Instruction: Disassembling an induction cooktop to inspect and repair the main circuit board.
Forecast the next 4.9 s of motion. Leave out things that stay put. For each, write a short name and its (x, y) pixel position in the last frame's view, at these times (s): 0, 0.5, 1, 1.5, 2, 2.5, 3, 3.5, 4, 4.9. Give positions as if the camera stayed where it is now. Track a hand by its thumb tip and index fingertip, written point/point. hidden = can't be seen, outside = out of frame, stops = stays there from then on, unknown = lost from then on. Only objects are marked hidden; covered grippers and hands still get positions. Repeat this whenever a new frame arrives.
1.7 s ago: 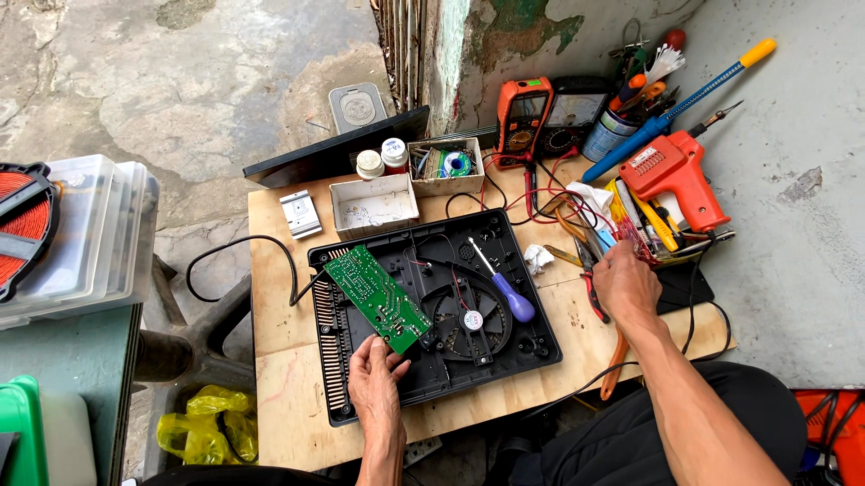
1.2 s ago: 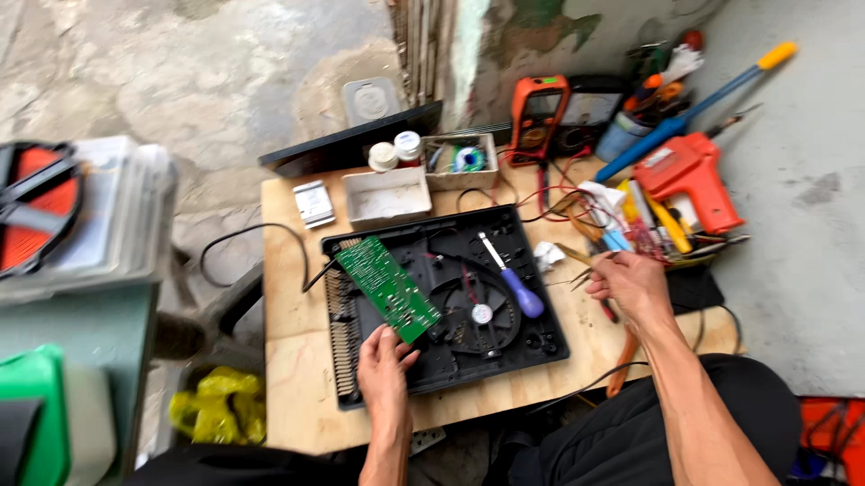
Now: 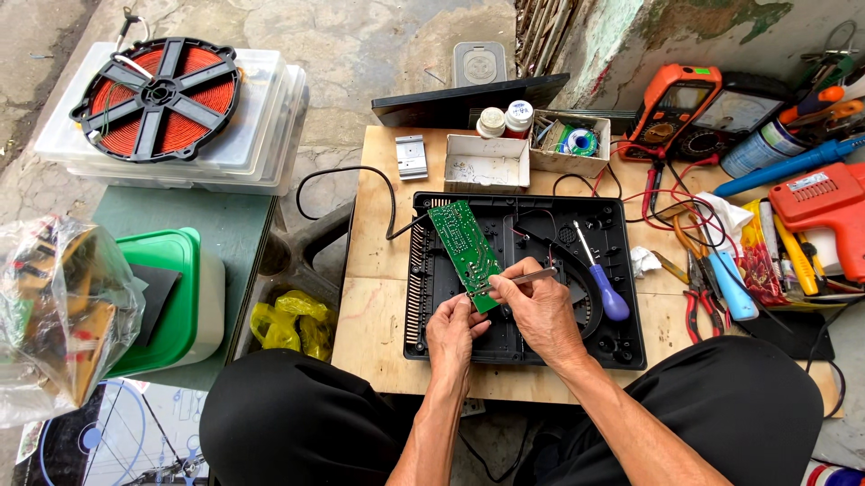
metal tweezers: (519, 279) (519, 279) (527, 279) (661, 223) (661, 230) (653, 242) (576, 261) (510, 300) stops
left hand: (465, 299)/(469, 296) (465, 299)/(470, 295) (467, 298)/(468, 295) (465, 296)/(463, 291) (463, 297)/(461, 291) (460, 306)/(457, 294) (438, 293)/(455, 304) (465, 311)/(465, 295) stops
right hand: (493, 276)/(498, 282) (491, 276)/(498, 281) (504, 272)/(509, 278) (646, 207)/(653, 219) (640, 218)/(644, 224) (648, 222)/(632, 232) (557, 245)/(541, 268) (487, 318)/(508, 272) stops

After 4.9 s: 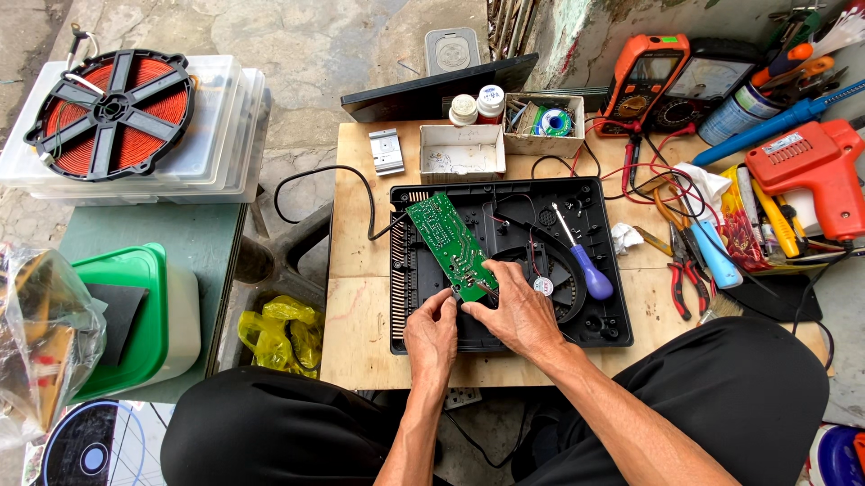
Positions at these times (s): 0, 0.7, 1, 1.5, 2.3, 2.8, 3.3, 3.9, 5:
metal tweezers: (488, 290) (489, 290) (490, 290) (489, 291) (490, 292) (510, 309) stops
left hand: (451, 301)/(451, 290) (451, 300)/(450, 290) (449, 299)/(446, 286) (446, 296)/(440, 283) (459, 282)/(450, 286) stops
right hand: (467, 308)/(482, 265) (470, 307)/(482, 273) (470, 307)/(482, 272) (470, 307)/(481, 273) (475, 301)/(474, 280) (490, 287)/(478, 266) (491, 282)/(479, 266) stops

